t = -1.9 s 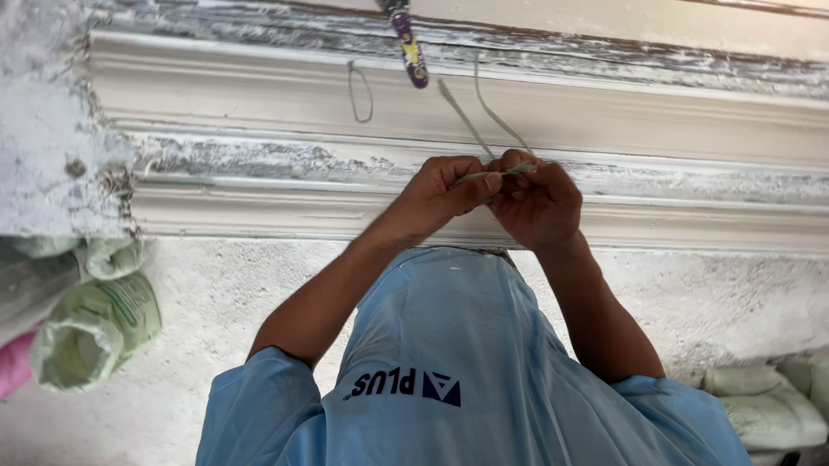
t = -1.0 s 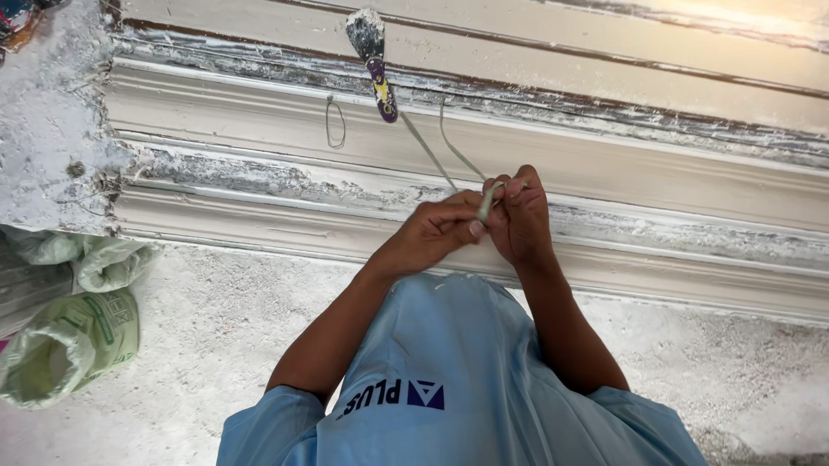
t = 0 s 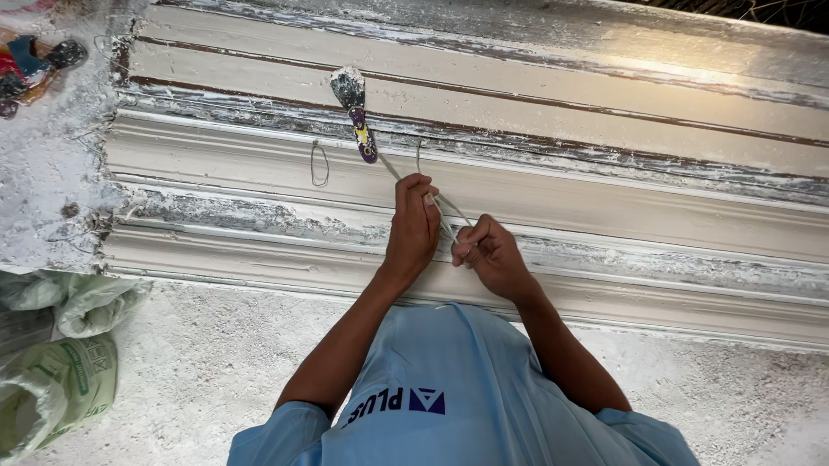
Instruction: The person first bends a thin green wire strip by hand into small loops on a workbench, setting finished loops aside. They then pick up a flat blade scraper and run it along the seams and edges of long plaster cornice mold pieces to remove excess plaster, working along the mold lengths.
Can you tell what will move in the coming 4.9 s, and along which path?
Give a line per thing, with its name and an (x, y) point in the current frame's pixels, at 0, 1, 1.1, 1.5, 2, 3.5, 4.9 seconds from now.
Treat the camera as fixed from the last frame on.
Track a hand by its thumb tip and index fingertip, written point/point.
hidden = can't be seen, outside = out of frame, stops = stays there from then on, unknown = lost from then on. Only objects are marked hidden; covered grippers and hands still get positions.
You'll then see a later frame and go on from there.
thin green wire strip: (444, 223) (471, 215) (472, 234) (421, 215) (381, 226) (321, 167) (321, 167)
thin green wire strip: (392, 170) (392, 170) (392, 170) (392, 170) (417, 201) (473, 200) (512, 191)
left hand: (433, 194)/(436, 186) (443, 222)/(459, 223) (450, 249)/(466, 256) (417, 201)/(406, 200) (380, 214)/(388, 216) (465, 218)/(472, 228) (460, 205)/(463, 199)
right hand: (462, 245)/(475, 244) (505, 206)/(506, 212) (493, 213)/(494, 217) (438, 241)/(447, 239) (452, 192)/(439, 194) (495, 188)/(476, 189) (467, 206)/(451, 190)

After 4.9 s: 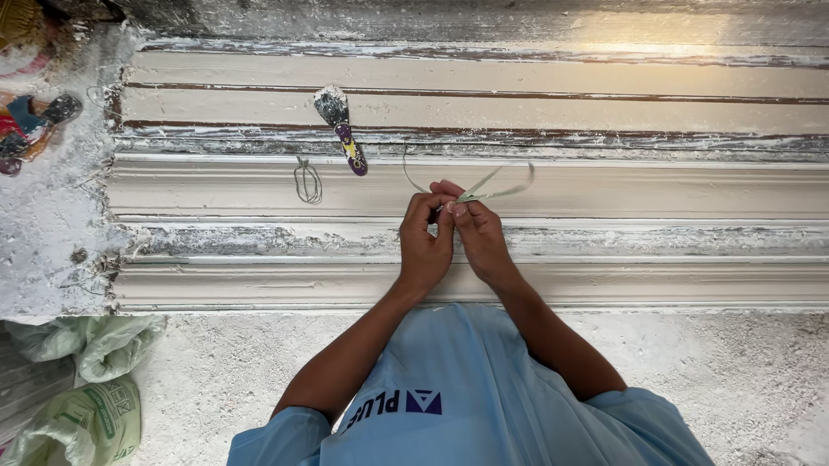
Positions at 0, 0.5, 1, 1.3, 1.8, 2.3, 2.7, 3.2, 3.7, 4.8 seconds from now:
thin green wire strip: (499, 184) (502, 179) (495, 258) (480, 245) (497, 226) (504, 211) (490, 210) (484, 202) (486, 208) (497, 226)
left hand: (451, 204)/(454, 198) (468, 227)/(467, 218) (480, 276)/(479, 277) (472, 258)/(482, 250) (470, 206)/(479, 213) (477, 228)/(477, 213) (461, 221)/(469, 220) (468, 212)/(467, 212) (465, 221)/(465, 212) (456, 228)/(458, 252)
right hand: (459, 205)/(442, 192) (478, 197)/(464, 197) (478, 271)/(464, 269) (475, 253)/(467, 253) (479, 218)/(482, 213) (485, 219)/(496, 215) (473, 213)/(472, 204) (476, 215)/(474, 207) (475, 217)/(479, 214) (508, 224)/(510, 244)

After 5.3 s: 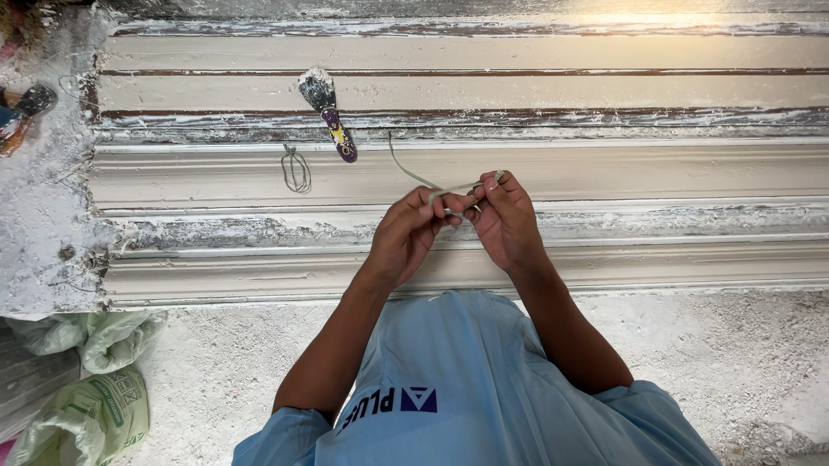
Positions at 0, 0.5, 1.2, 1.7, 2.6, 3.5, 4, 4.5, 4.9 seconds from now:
thin green wire strip: (460, 189) (433, 211) (450, 213) (459, 232) (383, 231) (249, 152) stops
thin green wire strip: (418, 179) (418, 179) (418, 179) (418, 179) (418, 179) (346, 217) (345, 235) (348, 192) (345, 192)
left hand: (431, 202)/(442, 206) (425, 186)/(435, 180) (441, 198)/(430, 202) (454, 263)/(465, 267) (358, 232)/(367, 237) (343, 192)/(367, 196) (324, 187)/(347, 194) (362, 213)/(368, 222) (358, 212)/(366, 220)
right hand: (493, 184)/(488, 182) (454, 244)/(462, 238) (475, 208)/(479, 206) (468, 209)/(473, 198) (416, 209)/(417, 211) (393, 238)/(392, 237) (391, 217)/(377, 221) (398, 180)/(381, 187) (376, 185)/(363, 190)

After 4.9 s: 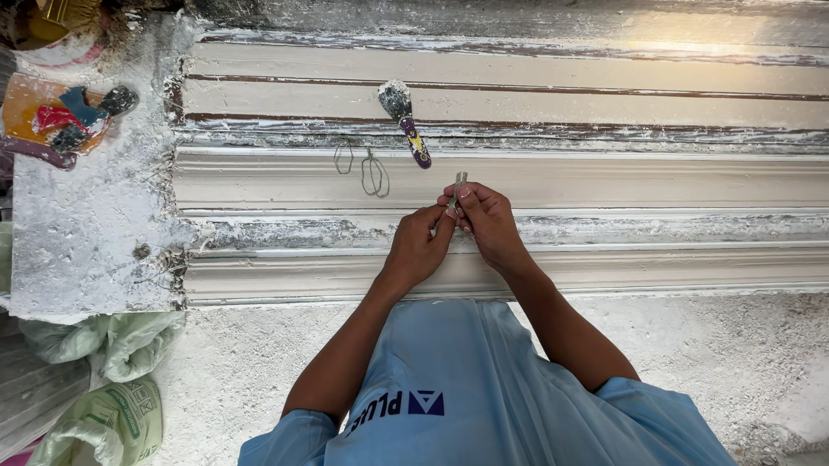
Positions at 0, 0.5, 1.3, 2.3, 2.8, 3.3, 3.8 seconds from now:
thin green wire strip: (459, 193) (453, 221) (482, 178) (475, 235) (470, 224) (477, 212) (475, 214)
left hand: (451, 214)/(453, 221) (428, 231)/(455, 211) (451, 210)/(454, 209) (479, 255)/(488, 248) (460, 206)/(469, 214) (467, 211)/(474, 206) (469, 221)/(476, 218)
right hand: (465, 189)/(447, 193) (452, 225)/(444, 229) (458, 204)/(442, 198) (481, 246)/(474, 249) (478, 212)/(475, 208) (482, 213)/(493, 209) (477, 210)/(476, 202)

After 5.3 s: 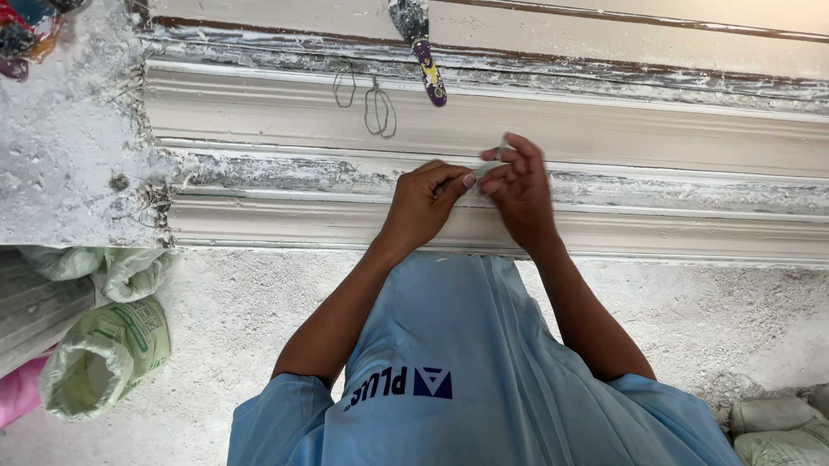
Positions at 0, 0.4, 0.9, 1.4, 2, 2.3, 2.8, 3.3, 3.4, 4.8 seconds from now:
thin green wire strip: (488, 166) (491, 181) (475, 175) (495, 164) (491, 170) (450, 156) (494, 179) (486, 172) (485, 177) (334, 89)
left hand: (472, 180)/(473, 173) (485, 198)/(475, 218) (465, 177)/(471, 162) (486, 194)/(498, 184) (473, 196)/(490, 198) (430, 127)/(439, 119) (484, 209)/(476, 206) (449, 172)/(475, 179) (465, 189)/(482, 197) (348, 113)/(343, 116)
right hand: (489, 185)/(502, 146) (513, 179)/(502, 191) (512, 175)/(504, 175) (527, 169)/(524, 172) (516, 152)/(516, 157) (479, 183)/(486, 182) (516, 157)/(519, 161) (515, 155)/(516, 157) (511, 155)/(512, 158) (473, 155)/(464, 153)

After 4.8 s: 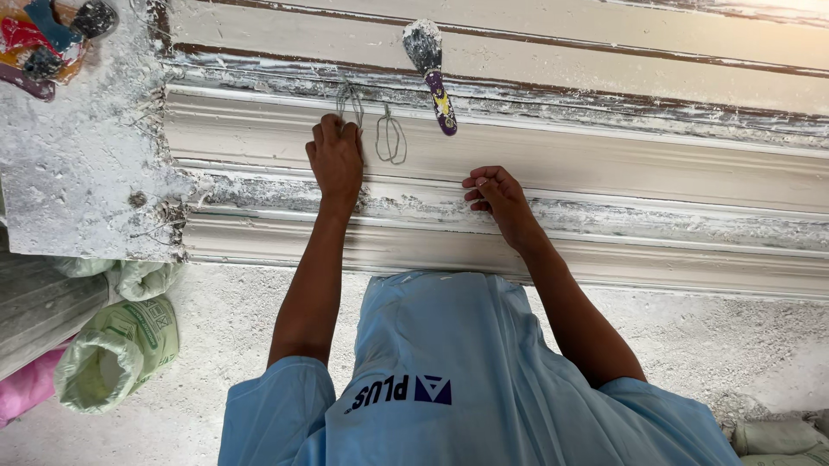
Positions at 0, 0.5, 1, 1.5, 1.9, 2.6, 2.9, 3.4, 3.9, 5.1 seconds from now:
scraper with purple and yellow handle: (433, 80) (433, 80) (433, 80) (433, 80) (433, 80) (433, 80) (433, 80) (432, 80) (356, 122) (220, 326)
thin green wire loop: (390, 137) (392, 135) (440, 163) (552, 171) outside hidden hidden hidden hidden hidden
thin green wire strip: (394, 141) (394, 139) (440, 163) (551, 171) outside hidden hidden hidden hidden hidden
thin green wire strip: (350, 106) (388, 129) (439, 159) (541, 163) (799, 137) hidden hidden hidden hidden hidden
thin green wire strip: (347, 110) (388, 128) (439, 157) (536, 158) (778, 130) hidden hidden hidden hidden hidden
left hand: (360, 134)/(355, 136) (401, 169)/(391, 151) (421, 169)/(417, 161) (521, 141)/(523, 118) (823, 106)/outside outside (685, 52)/(667, 33) (450, 103)/(415, 83) (376, 152)/(351, 127) (217, 311)/(242, 320)
right hand: (481, 180)/(473, 178) (489, 185)/(479, 183) (460, 190)/(468, 159) (536, 167)/(530, 164) (748, 141)/(717, 143) unknown

